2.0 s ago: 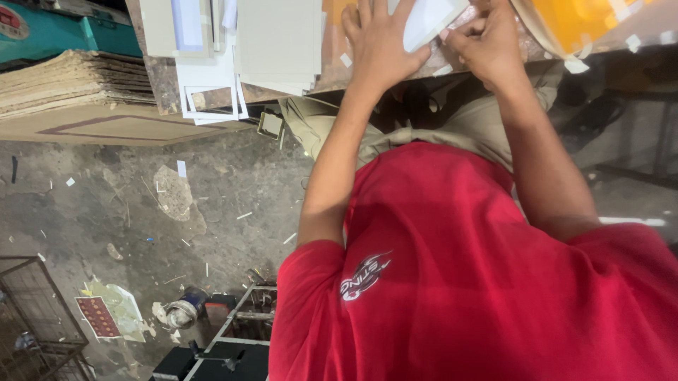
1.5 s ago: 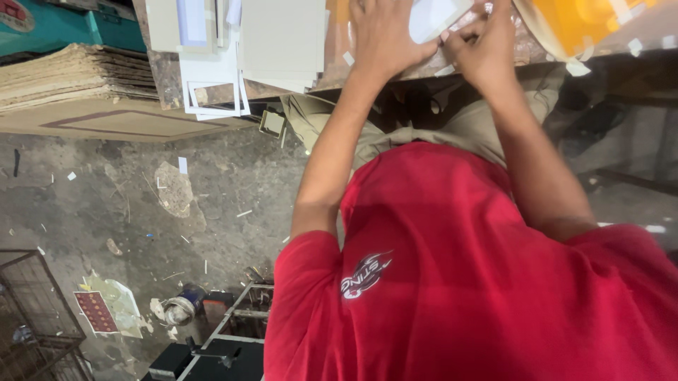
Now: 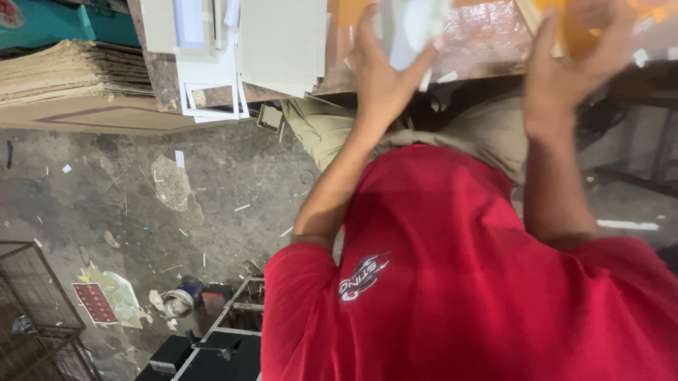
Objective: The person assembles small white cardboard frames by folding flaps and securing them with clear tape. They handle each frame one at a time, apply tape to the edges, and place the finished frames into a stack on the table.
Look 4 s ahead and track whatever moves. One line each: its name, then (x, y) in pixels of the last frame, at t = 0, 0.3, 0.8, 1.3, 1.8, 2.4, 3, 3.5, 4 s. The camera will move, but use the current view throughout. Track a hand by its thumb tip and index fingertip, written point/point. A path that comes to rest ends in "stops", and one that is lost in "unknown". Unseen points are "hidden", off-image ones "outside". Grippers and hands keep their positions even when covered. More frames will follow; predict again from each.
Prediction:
grey cardboard frame with white window: (411, 26) (404, 19) (406, 17) (416, 12) stops
left hand: (439, 51)/(378, 3) (422, 45)/(365, 15) (409, 45)/(388, 32) (382, 23)/(377, 29) (382, 30)/(379, 37) stops
right hand: (553, 26)/outside (632, 23)/(645, 8) (642, 25)/(646, 21) (665, 40)/(675, 30) (657, 52)/(664, 49) (676, 46)/outside outside outside (677, 39)/outside

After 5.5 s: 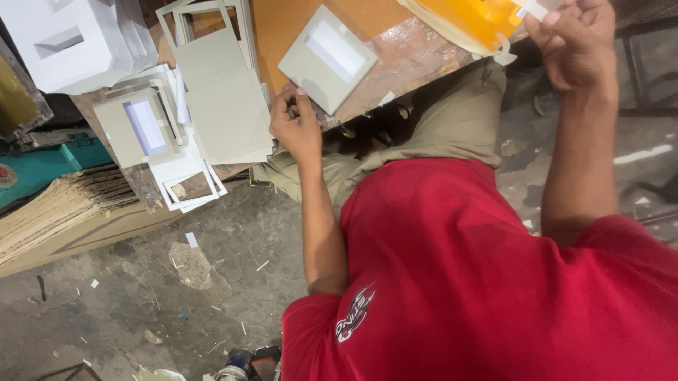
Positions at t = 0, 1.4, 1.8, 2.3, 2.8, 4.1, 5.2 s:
grey cardboard frame with white window: (327, 59) (327, 59) (328, 63) (334, 69) (333, 74) (332, 67) (311, 71)
small piece of tape: hidden hidden (508, 48) (350, 82) (342, 85) (341, 82) (328, 90)
left hand: (300, 90)/(302, 95) (299, 90)/(301, 94) (318, 92)/(301, 83) (340, 93)/(294, 56) (339, 93)/(295, 62) (339, 92)/(291, 57) (341, 103)/(265, 75)
right hand: (549, 12)/outside (550, 22)/(576, 1) (513, 66)/(523, 61) (358, 82)/(374, 71) (342, 82)/(360, 80) (345, 82)/(353, 80) (444, 48)/(446, 36)

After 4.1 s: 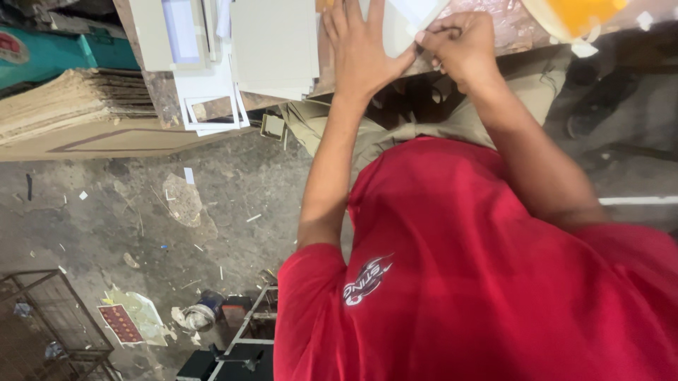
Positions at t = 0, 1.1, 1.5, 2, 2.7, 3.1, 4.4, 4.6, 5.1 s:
grey cardboard frame with white window: (408, 16) (393, 9) (396, 13) (395, 13) (398, 11) (397, 9) outside (402, 4) (412, 2)
small piece of tape: hidden hidden hidden hidden hidden outside (535, 52) (458, 18) outside
left hand: (413, 42)/outside (417, 52)/outside (411, 51)/outside (410, 53)/outside (410, 50)/outside (409, 52)/outside (417, 45)/(357, 15) (432, 30)/outside (431, 26)/outside
right hand: (421, 34)/(428, 34) (554, 13)/outside (616, 6)/outside outside (652, 1)/outside (645, 21)/outside (539, 59)/(567, 56) (472, 21)/outside outside

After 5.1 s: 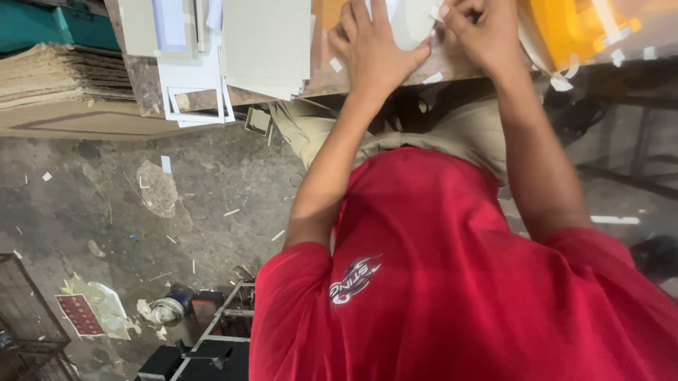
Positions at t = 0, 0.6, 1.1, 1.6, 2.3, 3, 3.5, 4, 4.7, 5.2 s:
grey cardboard frame with white window: (411, 16) (412, 16) (408, 13) (421, 26) (394, 21) (393, 25) (394, 33) (404, 37) (412, 36) (420, 34)
small piece of tape: (436, 13) (431, 9) (426, 23) (432, 32) (420, 22) (419, 25) (418, 28) hidden hidden hidden
small piece of tape: hidden hidden hidden hidden hidden (625, 38) (583, 53) (541, 69) (416, 60) (414, 44)
left hand: (428, 42)/outside (429, 45)/outside (421, 51)/outside (423, 62)/outside (412, 48)/outside (410, 52)/outside (413, 51)/(369, 0) (411, 63)/(372, 21) (409, 60)/(406, 53) (413, 46)/(405, 41)
right hand: (447, 10)/(447, 14) (433, 12)/(450, 6) (435, 23)/(441, 10) (468, 31)/(471, 15) (625, 29)/(628, 27) (640, 58)/(642, 49) (622, 75)/(626, 73) (540, 84)/(541, 83) (423, 68)/(420, 79) (418, 50)/(415, 74)

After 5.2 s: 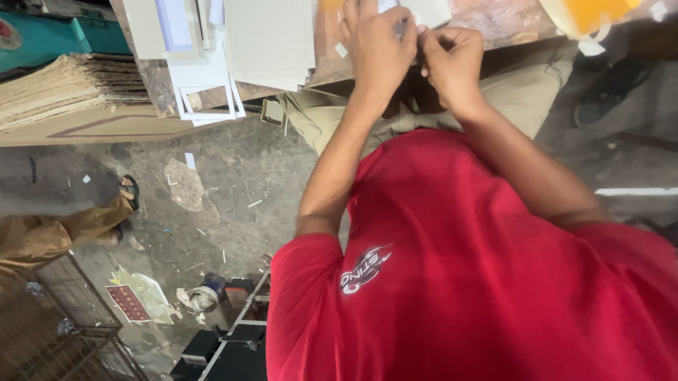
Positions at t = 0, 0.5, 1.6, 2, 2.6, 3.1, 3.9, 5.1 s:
grey cardboard frame with white window: (422, 11) (425, 13) (417, 0) outside outside outside outside outside
small piece of tape: (415, 22) (415, 27) (417, 21) (400, 27) (408, 27) (410, 26) (419, 21) (399, 18)
left hand: (414, 24)/(406, 19) (414, 25)/(405, 17) (409, 38)/outside (394, 42)/outside (406, 43)/outside (415, 43)/outside (421, 50)/outside (396, 40)/outside
right hand: (421, 27)/(419, 54) (422, 31)/(422, 52) (420, 24)/(419, 49) (403, 31)/(407, 51) (415, 34)/(416, 56) (418, 32)/(417, 54) (439, 27)/(449, 31) outside

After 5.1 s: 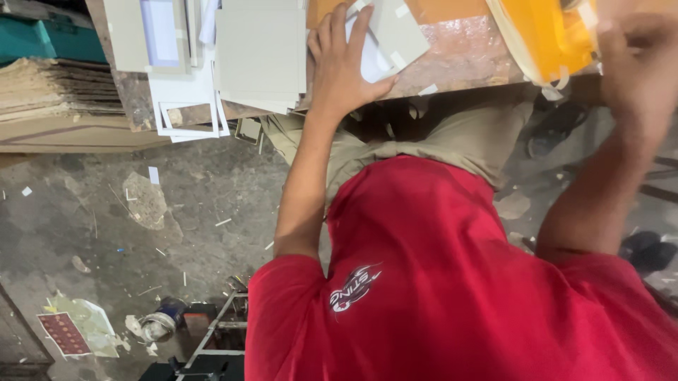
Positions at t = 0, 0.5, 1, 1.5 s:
small piece of tape: (397, 59) (398, 42) hidden hidden
small piece of tape: hidden (611, 36) (601, 54) (600, 63)
left hand: (393, 78)/(367, 8) (397, 60)/outside (350, 36)/(323, 14) (343, 35)/(333, 27)
right hand: (610, 39)/(613, 37) (620, 41)/(641, 35) (605, 67)/(604, 69) (602, 75)/(620, 63)

